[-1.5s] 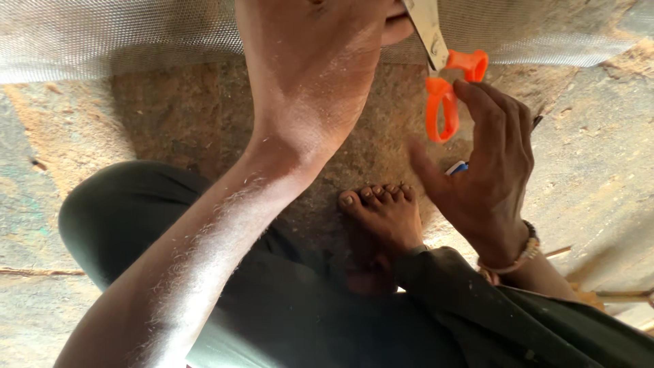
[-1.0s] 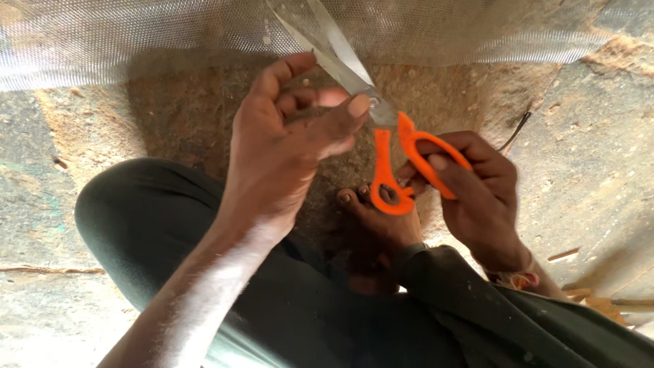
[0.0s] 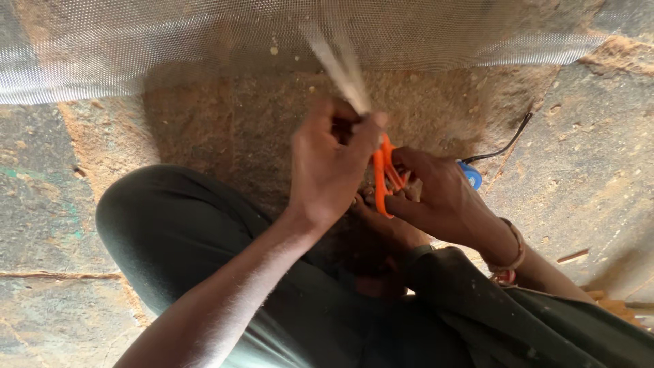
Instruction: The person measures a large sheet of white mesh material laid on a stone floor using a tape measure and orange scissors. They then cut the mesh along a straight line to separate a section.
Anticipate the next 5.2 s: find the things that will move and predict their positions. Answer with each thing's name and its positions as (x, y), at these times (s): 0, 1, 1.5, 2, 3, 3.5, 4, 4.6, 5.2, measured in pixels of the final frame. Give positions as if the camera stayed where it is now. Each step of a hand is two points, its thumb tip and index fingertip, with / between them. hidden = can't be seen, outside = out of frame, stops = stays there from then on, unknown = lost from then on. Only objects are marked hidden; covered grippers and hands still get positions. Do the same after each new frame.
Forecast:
orange-handled scissors: (374, 133) (620, 75) hidden hidden (405, 184) (356, 147) (355, 135) stops
white mesh sheet: (296, 33) (296, 33) (296, 33) (308, 35) (329, 55) (304, 25) outside outside outside
left hand: (371, 118)/(358, 120) (258, 72)/(266, 69) (283, 80)/(294, 64) (310, 76)/(316, 74) (312, 83)/(319, 69) (318, 76)/(318, 68) (321, 73)/(324, 69) stops
right hand: (392, 201)/(392, 162) (365, 220)/(355, 198) (367, 223)/(350, 196) (364, 220)/(352, 197) (377, 224)/(378, 196) (372, 233)/(340, 196) (364, 218)/(338, 186) (360, 214)/(340, 191) (358, 212)/(342, 192)

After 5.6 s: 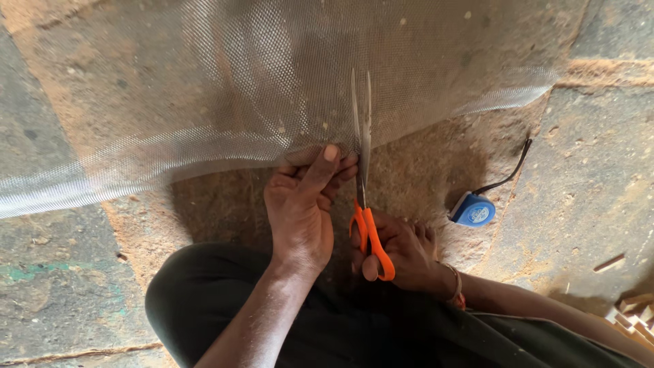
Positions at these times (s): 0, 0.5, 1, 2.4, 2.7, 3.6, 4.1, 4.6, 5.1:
orange-handled scissors: (363, 192) (362, 191) (360, 178) (364, 176) (366, 171) (362, 172) (361, 171) (361, 173) (360, 181)
white mesh sheet: (312, 72) (310, 63) (308, 54) (311, 27) (315, 42) stops
left hand: (328, 155)/(327, 149) (330, 155)/(330, 150) (329, 156)/(332, 155) (339, 114)/(350, 83) (345, 129)/(343, 124) (341, 135)/(337, 140) (340, 130)/(335, 145) stops
right hand: (372, 270)/(358, 244) (362, 257)/(359, 242) (374, 254)/(353, 233) (383, 254)/(358, 232) (387, 247)/(359, 228) (378, 251)/(350, 225) (373, 243)/(356, 229) (377, 247)/(354, 224) (383, 252)/(349, 232)

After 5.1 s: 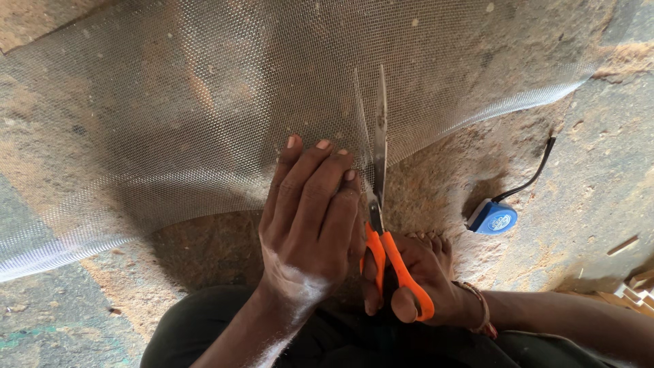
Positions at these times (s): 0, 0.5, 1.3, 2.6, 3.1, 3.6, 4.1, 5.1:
left hand: (352, 175)/(350, 186) (344, 181)/(348, 186) (344, 180)/(347, 181) (347, 182)/(345, 186) (343, 180)/(344, 189) (342, 183)/(343, 189) (338, 185)/(341, 193) (344, 186)/(347, 171)
right hand: (414, 302)/(367, 266) (412, 302)/(371, 271) (407, 299)/(373, 275) (406, 305)/(364, 273) (403, 309)/(364, 271) (397, 303)/(362, 271) (386, 300)/(357, 271) (403, 311)/(357, 272)

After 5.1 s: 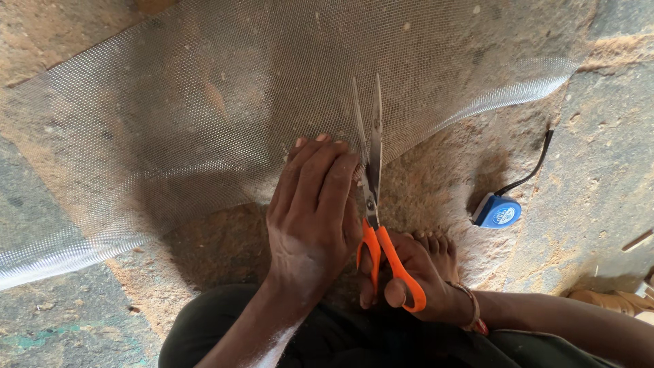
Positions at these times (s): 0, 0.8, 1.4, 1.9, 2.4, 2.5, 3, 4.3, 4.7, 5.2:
orange-handled scissors: (371, 206) (372, 205) (371, 205) (370, 205) (371, 204) (371, 204) (373, 203) (376, 183) stops
white mesh sheet: (317, 72) (319, 71) (316, 74) (318, 72) (316, 74) (314, 75) (313, 72) (305, 61) (307, 58) (311, 54)
left hand: (346, 176)/(348, 162) (358, 177)/(352, 161) (354, 179)/(350, 162) (353, 177)/(350, 162) (353, 178)/(349, 163) (353, 178)/(349, 163) (355, 180)/(351, 167) (358, 190)/(352, 166) stops
right hand: (407, 295)/(363, 265) (406, 282)/(367, 264) (396, 284)/(371, 264) (395, 285)/(370, 262) (374, 277)/(372, 263) (373, 278)/(373, 263) (386, 282)/(371, 258) (393, 266)/(366, 240) stops

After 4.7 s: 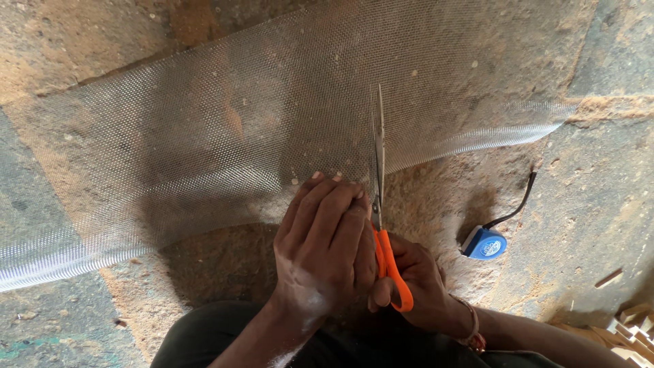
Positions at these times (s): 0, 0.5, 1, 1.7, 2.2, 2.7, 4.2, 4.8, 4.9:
orange-handled scissors: (378, 211) (376, 210) (380, 194) (380, 195) (383, 179) (382, 179) (383, 162) (384, 155) (388, 153)
white mesh sheet: (329, 96) (333, 93) (329, 91) (332, 82) (332, 80) (335, 75) (341, 70) (340, 62) (344, 54)
left hand: (370, 220)/(361, 198) (368, 221)/(361, 201) (379, 227)/(363, 202) (370, 219)/(362, 207) (368, 225)/(363, 212) (382, 232)/(363, 211) (367, 228)/(365, 214) (375, 226)/(371, 211) (382, 219)/(376, 202)
right hand: (388, 288)/(363, 262) (390, 288)/(362, 262) (400, 277)/(368, 249) (378, 269)/(364, 250) (392, 264)/(370, 233) (396, 262)/(378, 245) (401, 244)/(376, 228) (421, 245)/(384, 229) (420, 244)/(385, 226)

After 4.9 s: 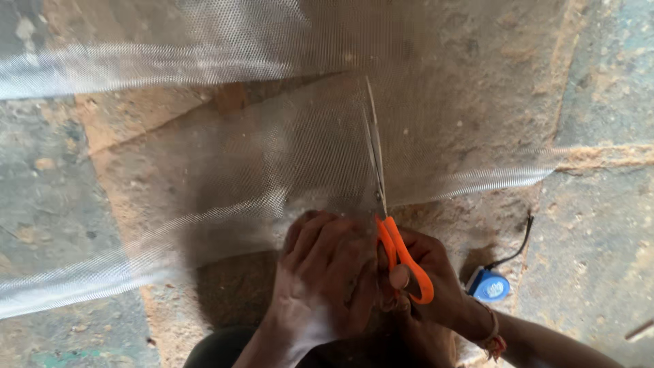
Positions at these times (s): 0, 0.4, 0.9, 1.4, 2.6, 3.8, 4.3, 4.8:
orange-handled scissors: (380, 198) (380, 197) (381, 204) (379, 193) (378, 213) (376, 218) (377, 205) (380, 202)
white mesh sheet: (335, 129) (346, 86) (349, 78) (345, 72) (346, 81) (344, 78) (344, 75) (339, 83)
left hand: (366, 256)/(361, 242) (332, 94)/(308, 65) (349, 121)/(324, 74) (351, 130)/(325, 83) (354, 147)/(327, 107) (354, 158)/(328, 114) (353, 163)/(327, 117) (362, 166)/(333, 122)
right hand: (405, 279)/(381, 262) (413, 276)/(389, 264) (419, 273)/(388, 262) (421, 261)/(385, 256) (419, 277)/(378, 277) (406, 292)/(387, 284) (422, 280)/(381, 275) (426, 279)/(384, 272)

